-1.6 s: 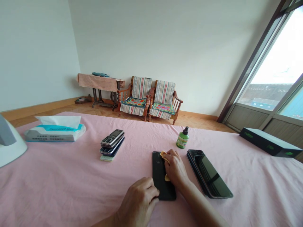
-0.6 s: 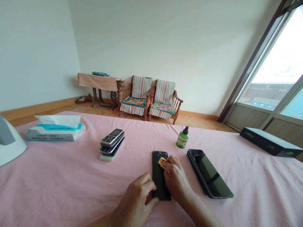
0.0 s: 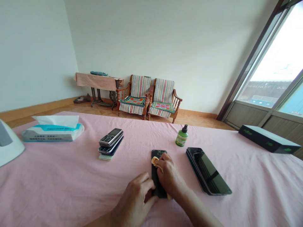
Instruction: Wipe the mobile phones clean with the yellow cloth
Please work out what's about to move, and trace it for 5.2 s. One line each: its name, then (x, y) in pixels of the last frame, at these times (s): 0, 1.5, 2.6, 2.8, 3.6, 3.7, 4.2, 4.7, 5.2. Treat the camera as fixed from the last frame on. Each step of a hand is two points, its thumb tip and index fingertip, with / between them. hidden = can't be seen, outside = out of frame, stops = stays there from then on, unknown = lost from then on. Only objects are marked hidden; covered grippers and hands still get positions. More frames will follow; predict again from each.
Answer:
yellow cloth: (155, 162) (164, 164) (166, 162) (165, 152) (176, 179) (168, 165) (157, 165) stops
right hand: (163, 168)/(155, 169) (168, 170)/(162, 172) (171, 165)/(166, 169) (170, 158)/(163, 158) (175, 172)/(172, 178) (175, 170)/(171, 176) (165, 168)/(160, 174) (162, 166)/(155, 169) (162, 169)/(154, 173)

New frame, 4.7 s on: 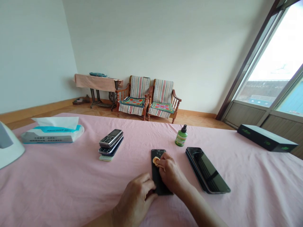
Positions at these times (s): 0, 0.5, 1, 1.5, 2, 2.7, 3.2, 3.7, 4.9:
black smartphone: (160, 173) (159, 173) (160, 172) (160, 170) (164, 173) (164, 173) (164, 173) (158, 171) (159, 167)
yellow cloth: (156, 161) (155, 163) (155, 165) (153, 178) (174, 168) (163, 165) (174, 172) (172, 172) (175, 180)
left hand: (153, 194)/(159, 195) (152, 195)/(155, 193) (152, 193)/(152, 179) (151, 193)/(153, 174) (157, 197)/(161, 174) (157, 197)/(161, 175) (157, 199)/(159, 176) (155, 194)/(155, 177) (156, 188)/(155, 177)
right hand: (162, 165)/(156, 169) (162, 168)/(154, 172) (164, 171)/(153, 175) (162, 178)/(148, 182) (171, 163)/(163, 162) (169, 169)/(159, 168) (172, 168)/(165, 167) (172, 165)/(165, 168) (169, 178)/(165, 179)

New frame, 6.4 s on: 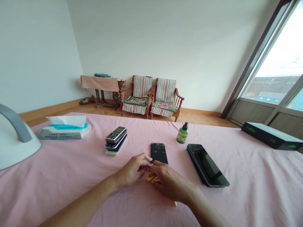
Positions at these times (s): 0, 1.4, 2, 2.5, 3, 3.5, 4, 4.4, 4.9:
yellow cloth: (153, 179) (158, 144) (161, 171) (156, 147) (156, 146) (151, 156) (151, 172) (169, 173) (165, 175)
left hand: (148, 170)/(157, 172) (154, 183)/(155, 170) (155, 182)/(155, 161) (154, 184)/(155, 160) (153, 184)/(154, 161) (151, 182)/(150, 163) (151, 179)/(151, 158) (153, 183)/(157, 162) (153, 182)/(158, 163)
right hand: (161, 182)/(156, 181) (161, 145)/(157, 146) (165, 170)/(158, 171) (159, 149)/(153, 150) (158, 146)/(153, 147) (154, 155)/(148, 158) (157, 173)/(150, 177) (170, 177)/(164, 177) (169, 178)/(161, 179)

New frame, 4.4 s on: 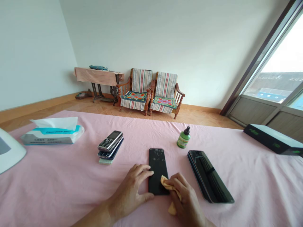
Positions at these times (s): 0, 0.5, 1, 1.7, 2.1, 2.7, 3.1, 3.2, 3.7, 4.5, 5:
black smartphone: (158, 171) (158, 171) (158, 171) (159, 171) (158, 172) (157, 171) (156, 170) (156, 169) (148, 164) (151, 164) (151, 163)
yellow cloth: (169, 188) (165, 190) (167, 193) (164, 153) (165, 160) (171, 172) (170, 171) (169, 174) (164, 181) (156, 154) (161, 161)
left hand: (151, 198)/(156, 174) (152, 197)/(156, 175) (151, 196)/(156, 175) (153, 197)/(156, 176) (152, 197)/(157, 175) (152, 197)/(156, 172) (150, 194)/(155, 173) (150, 193)/(156, 171) (142, 184)/(149, 159) (143, 181)/(154, 162) (143, 180)/(153, 162)
right hand: (170, 192)/(163, 192) (168, 193)/(160, 195) (173, 197)/(166, 198) (166, 149)/(161, 150) (169, 162)/(164, 164) (167, 160)/(165, 163) (165, 159)/(165, 162) (163, 159)/(162, 162) (160, 159)/(158, 162) (160, 157)/(151, 151) (162, 154)/(154, 148)

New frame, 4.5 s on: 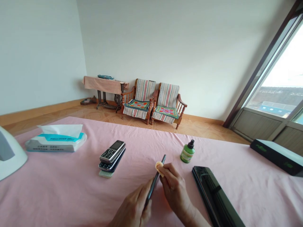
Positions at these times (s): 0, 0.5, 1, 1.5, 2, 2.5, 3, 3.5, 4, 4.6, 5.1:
yellow cloth: (160, 168) (165, 176) (165, 178) (162, 176) (164, 182) (167, 175) (154, 180) (148, 193) (169, 188) (173, 189) (171, 189)
left hand: (145, 200)/(159, 178) (145, 198)/(157, 177) (145, 198)/(158, 178) (144, 198)/(157, 178) (145, 199)/(157, 178) (145, 199)/(156, 179) (150, 199)/(159, 191) (152, 199)/(158, 203) (142, 196)/(150, 193) (147, 194)/(155, 185) (147, 190)/(151, 184)
right hand: (165, 172)/(156, 164) (166, 168)/(158, 161) (166, 170)/(156, 163) (165, 174)/(157, 168) (165, 174)/(159, 169) (168, 160)/(161, 157) (159, 189)/(149, 181) (151, 206)/(143, 193) (171, 166)/(165, 165) (172, 168)/(171, 174) (171, 170)/(169, 176)

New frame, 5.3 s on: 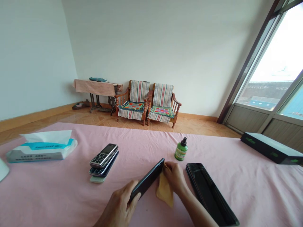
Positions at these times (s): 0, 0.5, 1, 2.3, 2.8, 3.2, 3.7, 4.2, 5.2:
yellow cloth: (165, 189) (163, 186) (164, 189) (166, 187) (167, 181) (157, 174) (164, 182) (169, 185) (159, 191)
left hand: (139, 193)/(144, 186) (140, 193)/(145, 185) (140, 193)/(142, 183) (136, 197)/(148, 178) (134, 197)/(147, 178) (138, 194)/(147, 180) (138, 192)/(146, 180) (137, 192)/(146, 180) (138, 193)/(148, 182)
right hand: (165, 167)/(163, 172) (163, 164)/(161, 170) (162, 167)/(161, 173) (166, 166)/(163, 166) (167, 162)/(164, 164) (156, 181)/(150, 178) (164, 161)/(161, 164) (173, 170)/(169, 168) (160, 176)/(153, 170)

